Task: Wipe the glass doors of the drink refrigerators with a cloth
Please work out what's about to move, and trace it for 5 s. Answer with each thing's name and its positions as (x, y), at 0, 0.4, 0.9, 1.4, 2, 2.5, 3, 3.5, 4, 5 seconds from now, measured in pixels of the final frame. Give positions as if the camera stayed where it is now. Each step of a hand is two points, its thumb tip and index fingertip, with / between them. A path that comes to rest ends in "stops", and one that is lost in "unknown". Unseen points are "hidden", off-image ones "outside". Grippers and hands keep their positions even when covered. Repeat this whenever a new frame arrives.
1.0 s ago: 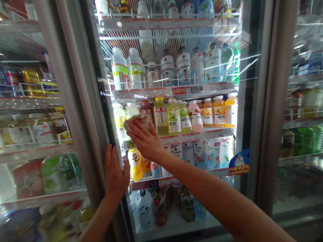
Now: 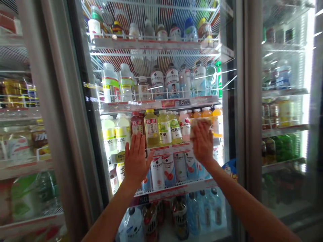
small beige cleaning cloth: (200, 128) (224, 123) (215, 113) (196, 105) (177, 110) (176, 100) (141, 118) (143, 106) (160, 107) (205, 97)
left hand: (152, 151)/(144, 136) (156, 149)/(150, 134) (150, 145)/(140, 129) (144, 142)/(133, 127) (143, 143)/(133, 127) (126, 140)/(117, 125) (146, 129)/(140, 112) (149, 116)/(145, 102) (151, 112)/(155, 99) (205, 111)/(214, 101)
right hand: (192, 140)/(195, 128) (212, 134)/(220, 121) (201, 126)/(208, 112) (185, 121)/(189, 105) (173, 121)/(172, 105) (164, 118)/(161, 101) (150, 131)/(148, 113) (183, 119)/(184, 104) (186, 110)/(186, 96) (230, 108)/(235, 92)

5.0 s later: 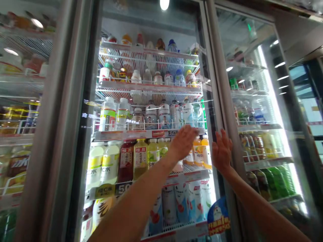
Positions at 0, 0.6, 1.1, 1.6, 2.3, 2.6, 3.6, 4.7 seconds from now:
small beige cleaning cloth: (191, 132) (169, 112) (113, 106) (46, 125) outside outside outside outside
left hand: (191, 145)/(199, 136) (172, 125)/(176, 116) (123, 116)/(122, 103) (42, 137)/(41, 121) outside unknown
right hand: (213, 144)/(216, 131) (198, 137)/(198, 123) (170, 129)/(169, 120) (113, 135)/(109, 117) (1, 38)/outside unknown

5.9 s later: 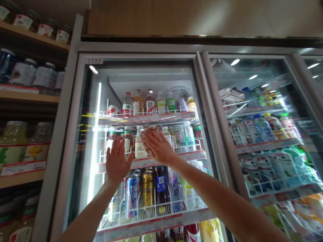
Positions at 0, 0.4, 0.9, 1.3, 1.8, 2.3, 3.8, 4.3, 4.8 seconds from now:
small beige cleaning cloth: (150, 134) (145, 130) (150, 132) (143, 140) (89, 135) (114, 129) (109, 147) (108, 148) (160, 155)
left hand: (134, 153)/(124, 140) (129, 157)/(120, 145) (129, 159)/(119, 146) (139, 157)/(136, 143) (113, 137)/(108, 128) (127, 138)/(125, 126) (124, 154)/(121, 142) (121, 158)/(117, 145) (149, 162)/(153, 149)
right hand: (158, 142)/(153, 132) (153, 136)/(150, 126) (152, 140)/(148, 129) (144, 153)/(141, 138) (177, 150)/(179, 136) unknown

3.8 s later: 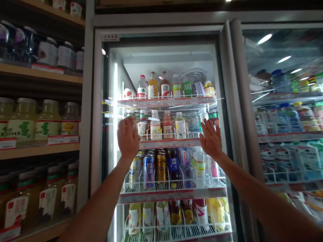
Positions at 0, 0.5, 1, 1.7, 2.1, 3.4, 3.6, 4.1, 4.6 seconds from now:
small beige cleaning cloth: (129, 125) (129, 126) (177, 136) (161, 128) (187, 124) (216, 126) (219, 169) (212, 146) (191, 144)
left hand: (143, 133)/(139, 121) (140, 136)/(137, 124) (166, 141)/(170, 130) (160, 137)/(162, 126) (181, 131)/(185, 120) (176, 173)/(169, 158) (175, 176)/(169, 161) (165, 180)/(158, 166) (157, 191)/(150, 176)
right hand: (200, 134)/(201, 121) (201, 134)/(202, 122) (202, 136)/(202, 123) (203, 136)/(203, 124) (205, 136)/(210, 123) (211, 140)/(215, 127) (217, 167)/(217, 156) (200, 159)/(201, 147) (188, 161)/(184, 149)

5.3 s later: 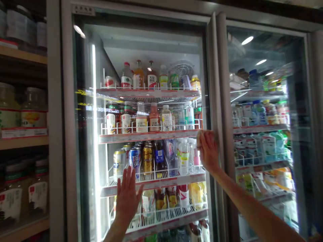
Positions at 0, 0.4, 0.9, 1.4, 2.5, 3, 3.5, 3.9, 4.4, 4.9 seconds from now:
small beige cleaning cloth: (205, 138) (193, 141) (149, 151) (125, 162) (102, 159) (136, 143) (136, 143) (157, 144) (178, 139) (197, 134)
left hand: (142, 183)/(134, 170) (143, 184)/(135, 170) (131, 191)/(126, 176) (102, 205)/(96, 189) (93, 196)/(86, 180) (117, 168)/(112, 154) (186, 184)/(188, 182) (129, 153)/(122, 142) (133, 154)/(124, 141) (134, 154)/(124, 141)
right hand: (198, 155)/(198, 144) (186, 156)/(184, 144) (152, 164)/(144, 152) (130, 171)/(117, 164) (112, 164)/(92, 159) (139, 155)/(127, 147) (144, 154)/(133, 145) (165, 149)/(159, 138) (177, 148)/(175, 136) (182, 143)/(185, 131)

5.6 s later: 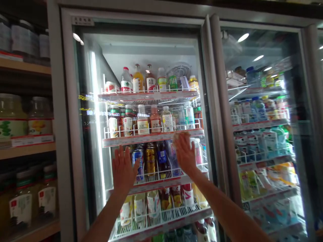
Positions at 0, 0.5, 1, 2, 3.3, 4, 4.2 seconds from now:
small beige cleaning cloth: (181, 141) (202, 143) (176, 158) (171, 159) (135, 154) (111, 150) (153, 151)
right hand: (180, 149)/(178, 138) (189, 153)/(192, 143) (178, 167)/(175, 156) (176, 173)/(176, 157) (184, 163)/(186, 153) (176, 151)/(174, 141) (176, 151)/(175, 141)

